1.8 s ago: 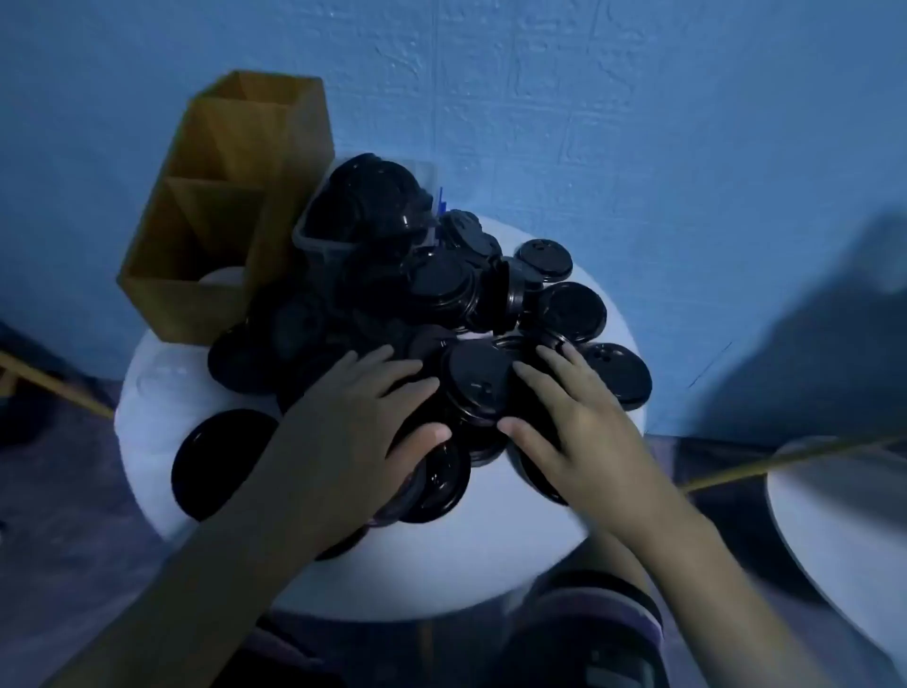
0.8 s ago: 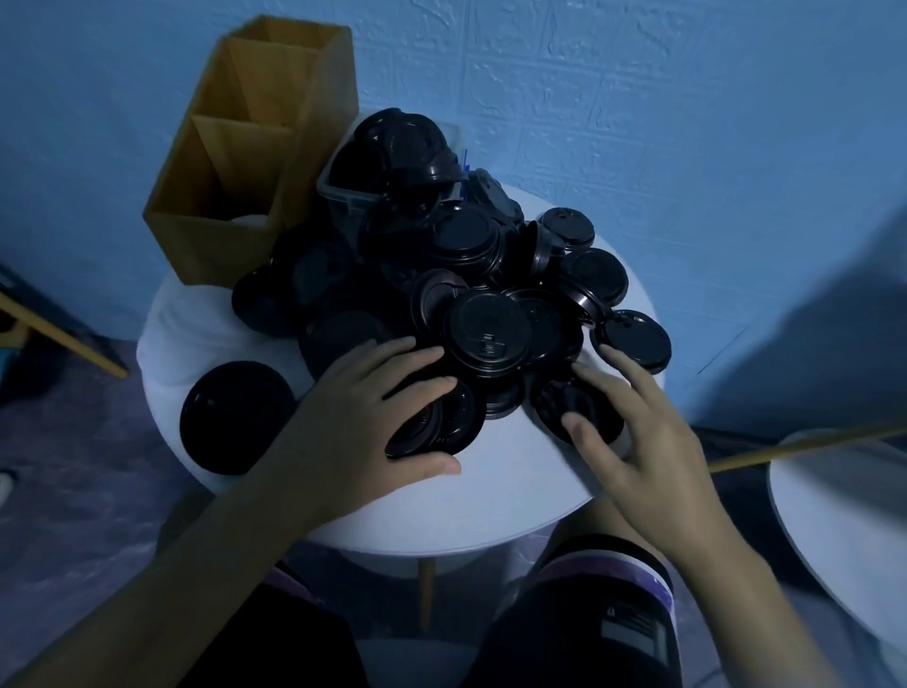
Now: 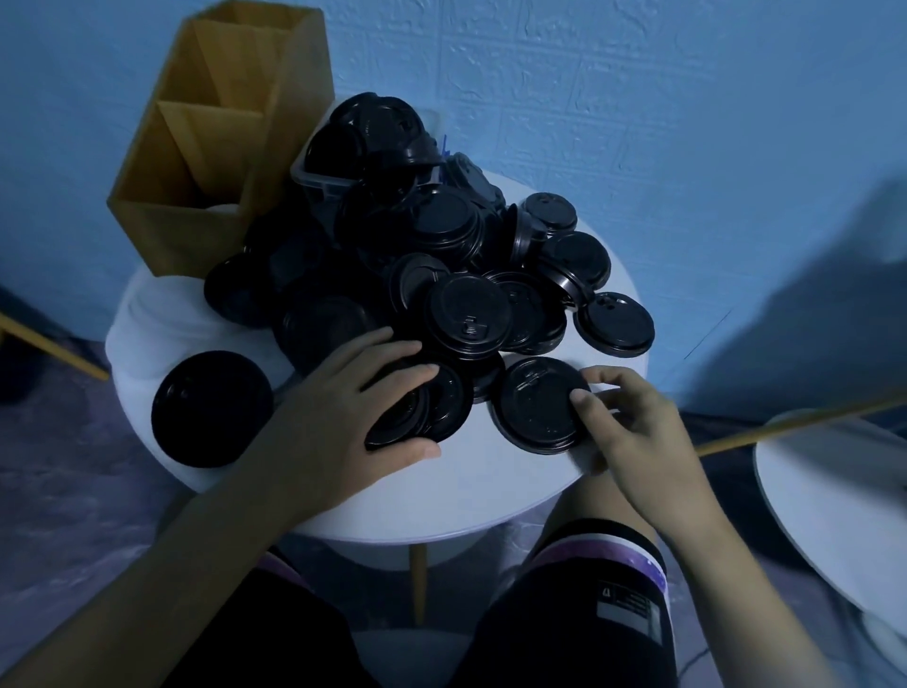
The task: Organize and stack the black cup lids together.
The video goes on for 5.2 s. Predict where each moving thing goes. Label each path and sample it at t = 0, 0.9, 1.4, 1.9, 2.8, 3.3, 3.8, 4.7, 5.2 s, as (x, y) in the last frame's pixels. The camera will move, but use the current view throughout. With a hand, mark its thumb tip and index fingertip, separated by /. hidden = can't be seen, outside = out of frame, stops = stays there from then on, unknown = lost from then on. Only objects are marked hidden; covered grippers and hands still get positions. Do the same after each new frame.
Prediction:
black cup lid: (540, 404) (530, 435) (534, 448) (531, 449) hidden hidden hidden hidden (537, 441)
black cup lid: (615, 323) (615, 323) (616, 332) (583, 412) (543, 441) (539, 440) (545, 446) (559, 435) (590, 430)
left hand: (432, 442)/(427, 369) (505, 478)/(513, 433) (515, 493)/(518, 453) (505, 481)/(513, 437) (479, 465)/(483, 468) (481, 476)/(483, 480) (486, 483)/(492, 477) (550, 470)/(530, 385) (558, 475)/(518, 390)
right hand: (580, 391)/(578, 382) (534, 478)/(548, 398) (607, 350)/(626, 337) (580, 442)/(601, 398) (526, 501)/(540, 388) (526, 491)/(533, 386) (520, 510)/(524, 395) (550, 503)/(538, 390) (571, 488)/(569, 392)

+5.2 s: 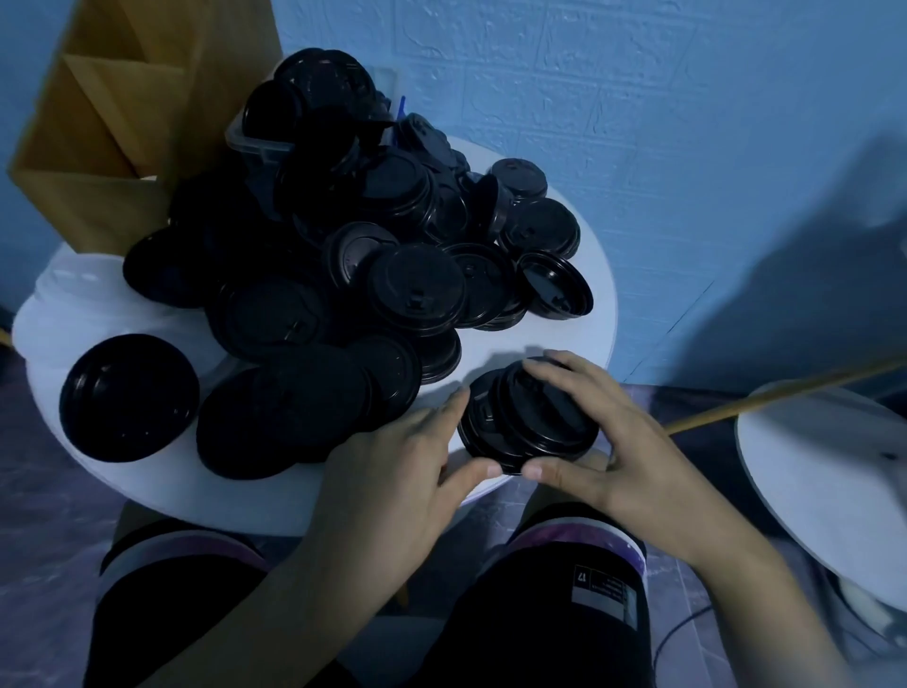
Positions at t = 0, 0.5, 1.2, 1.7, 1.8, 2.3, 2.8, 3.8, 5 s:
black cup lid: (546, 407) (524, 413) (512, 410) (512, 409) (511, 408) (509, 407) (503, 408) (485, 424) hidden
black cup lid: (553, 284) (553, 284) (553, 284) (553, 284) (553, 284) (553, 284) (553, 284) (523, 386) (502, 404)
left hand: (507, 457)/(471, 367) (512, 459)/(469, 354) (491, 448)/(454, 357) (487, 441)/(477, 344) (489, 422)/(477, 357) (497, 434)/(475, 352) (508, 452)/(468, 337) (491, 442)/(451, 343) (480, 440)/(461, 349)
right hand: (525, 470)/(524, 368) (530, 474)/(505, 383) (507, 454)/(483, 381) (503, 454)/(502, 350) (498, 455)/(505, 346) (494, 461)/(499, 347) (515, 439)/(504, 350) (553, 364)/(533, 343) (501, 449)/(503, 351)

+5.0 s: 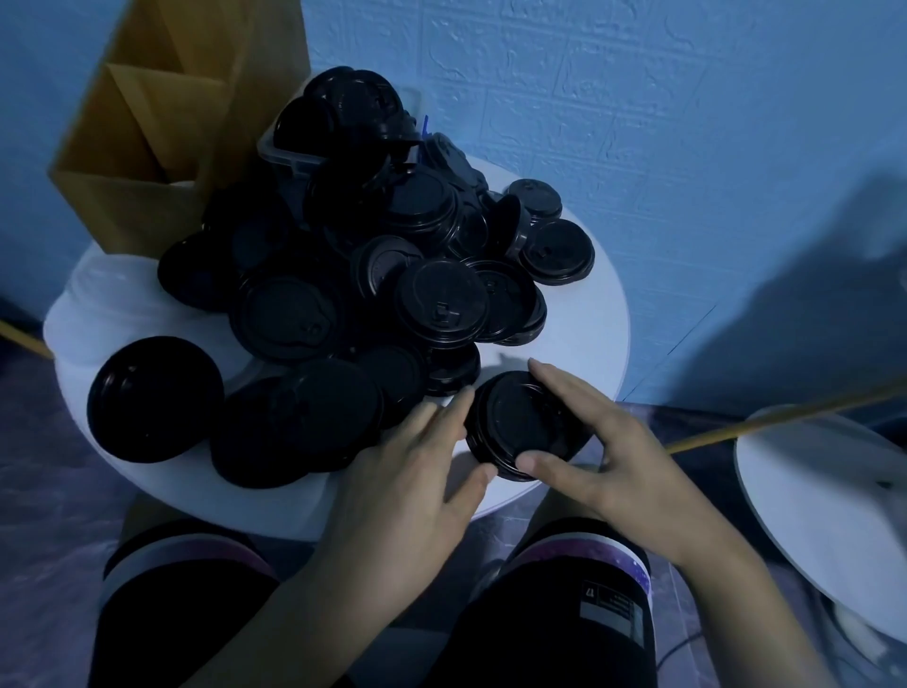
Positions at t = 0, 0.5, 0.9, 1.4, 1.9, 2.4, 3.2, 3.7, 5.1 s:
black cup lid: (526, 418) (521, 421) (513, 426) (457, 433) (453, 438) (451, 445) hidden hidden hidden
black cup lid: (442, 301) (442, 301) (442, 301) (442, 301) (439, 299) (481, 361) (477, 437) (477, 443) (471, 435)
left hand: (503, 453)/(486, 363) (498, 438)/(483, 362) (491, 443)/(474, 375) (449, 481)/(417, 376) (438, 503)/(417, 374) (437, 481)/(416, 373) (454, 481)/(425, 381) (454, 499)/(427, 425) (447, 488)/(427, 382)
right hand: (521, 462)/(524, 366) (518, 465)/(515, 360) (505, 467)/(506, 364) (457, 509)/(472, 368) (439, 327)/(459, 252) (465, 405)/(483, 304) (449, 503)/(457, 376) (462, 498)/(461, 379) (460, 494)/(477, 365)

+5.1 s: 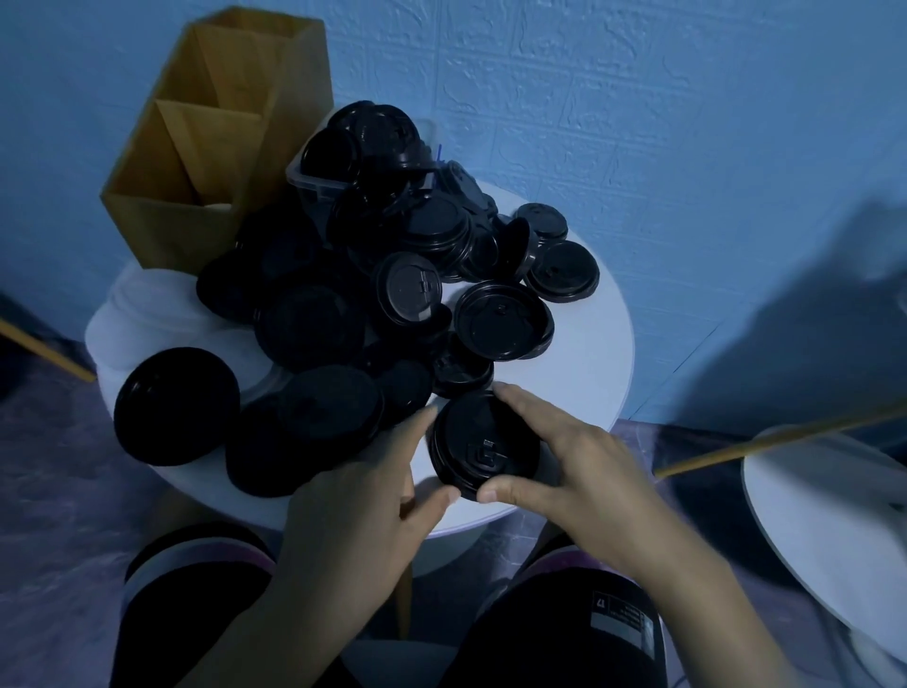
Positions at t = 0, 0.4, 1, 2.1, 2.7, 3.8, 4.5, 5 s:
black cup lid: (500, 321) (500, 321) (512, 313) (500, 414) (501, 420) (486, 448) stops
left hand: (463, 488)/(444, 390) (477, 485)/(444, 374) (477, 476)/(446, 381) (470, 470)/(451, 380) (449, 476)/(430, 463) (475, 508)/(424, 416) (482, 507)/(448, 408) (478, 499)/(435, 394)
right hand: (475, 494)/(490, 374) (487, 483)/(492, 378) (535, 349)/(529, 338) (511, 388)/(509, 373) (500, 480)/(495, 378) (493, 505)/(490, 407) (481, 499)/(467, 382) (468, 509)/(471, 381)

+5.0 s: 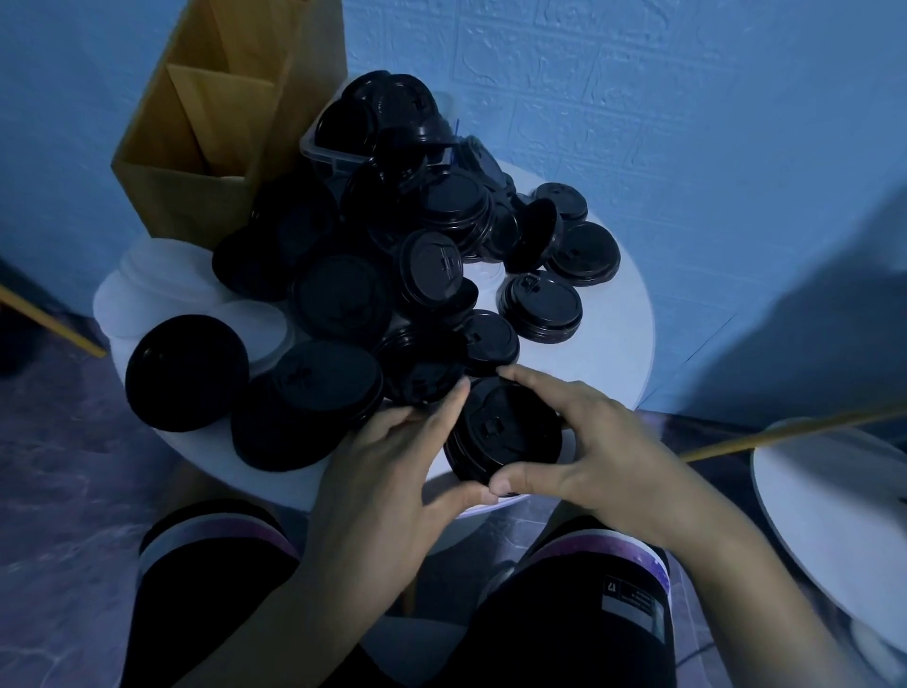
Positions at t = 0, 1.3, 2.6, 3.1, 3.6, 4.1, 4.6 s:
left hand: (498, 484)/(454, 376) (498, 477)/(457, 372) (500, 480)/(472, 380) (493, 481)/(463, 376) (483, 449)/(474, 377) (484, 454)/(465, 378) (497, 457)/(464, 372)
right hand: (489, 493)/(491, 363) (529, 480)/(512, 377) (536, 477)/(514, 397) (515, 466)/(500, 401) (514, 478)/(515, 364) (511, 484)/(516, 365) (522, 475)/(523, 364)

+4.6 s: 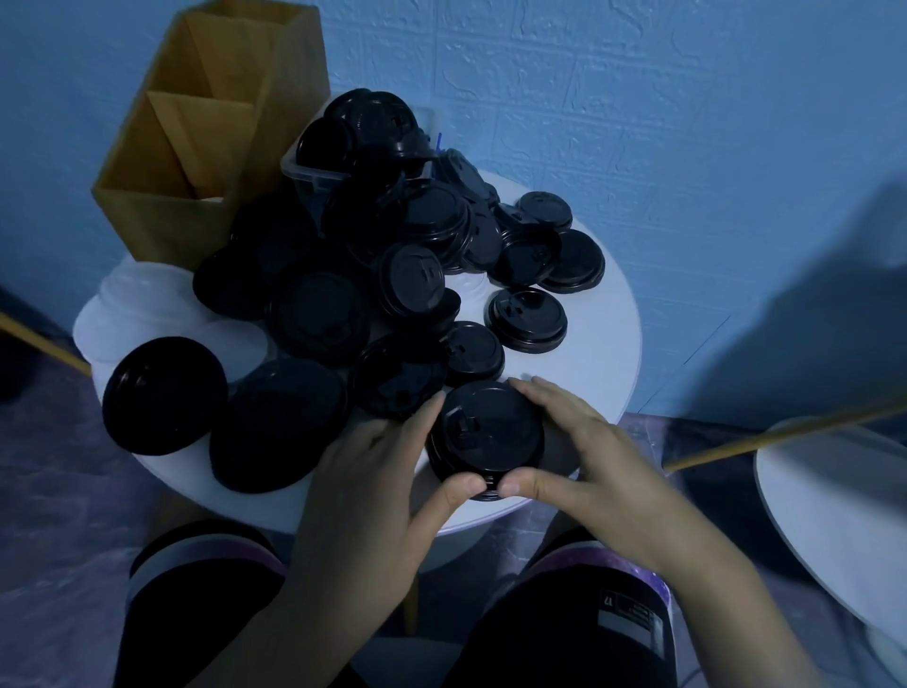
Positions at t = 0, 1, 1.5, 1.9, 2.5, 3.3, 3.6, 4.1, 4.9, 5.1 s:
black cup lid: (488, 428) (490, 432) (478, 447) hidden hidden hidden hidden hidden hidden hidden
black cup lid: (527, 318) (548, 359) (512, 401) (492, 427) (492, 435) (489, 430) (492, 425) (493, 425) (467, 444) (463, 444)
left hand: (475, 471)/(442, 385) (474, 473)/(439, 388) (476, 477)/(441, 382) (476, 483)/(450, 391) (485, 500)/(454, 400) (487, 490)/(441, 379) (483, 485)/(441, 381) (469, 465)/(446, 389) (475, 523)/(433, 401) (471, 523)/(427, 404)
right hand: (499, 489)/(501, 375) (534, 374)/(548, 339) (503, 446)/(502, 361) (498, 483)/(472, 390) (483, 489)/(472, 390) (469, 477)/(486, 379) (483, 479)/(497, 375) (524, 488)/(514, 391) (498, 367)/(467, 360) (460, 360)/(417, 338)

